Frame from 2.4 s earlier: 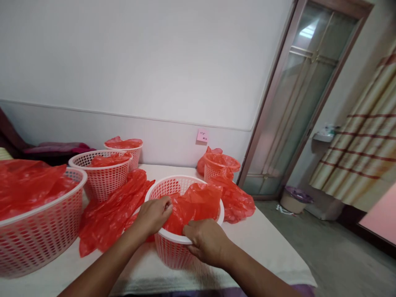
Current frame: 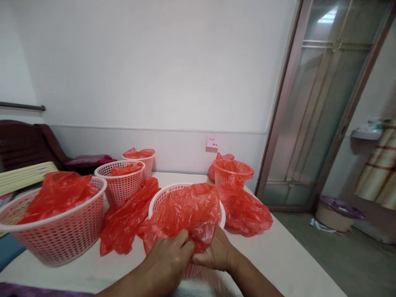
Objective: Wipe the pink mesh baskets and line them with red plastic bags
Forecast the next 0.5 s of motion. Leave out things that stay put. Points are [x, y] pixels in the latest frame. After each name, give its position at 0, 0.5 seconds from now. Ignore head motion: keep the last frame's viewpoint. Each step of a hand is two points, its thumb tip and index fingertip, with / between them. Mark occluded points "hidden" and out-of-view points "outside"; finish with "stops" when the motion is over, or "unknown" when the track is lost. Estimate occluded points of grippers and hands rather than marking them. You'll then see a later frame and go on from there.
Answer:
left hand: [183, 254]/[189, 254] [187, 272]/[197, 260]
right hand: [185, 255]/[183, 240] [196, 246]/[188, 237]

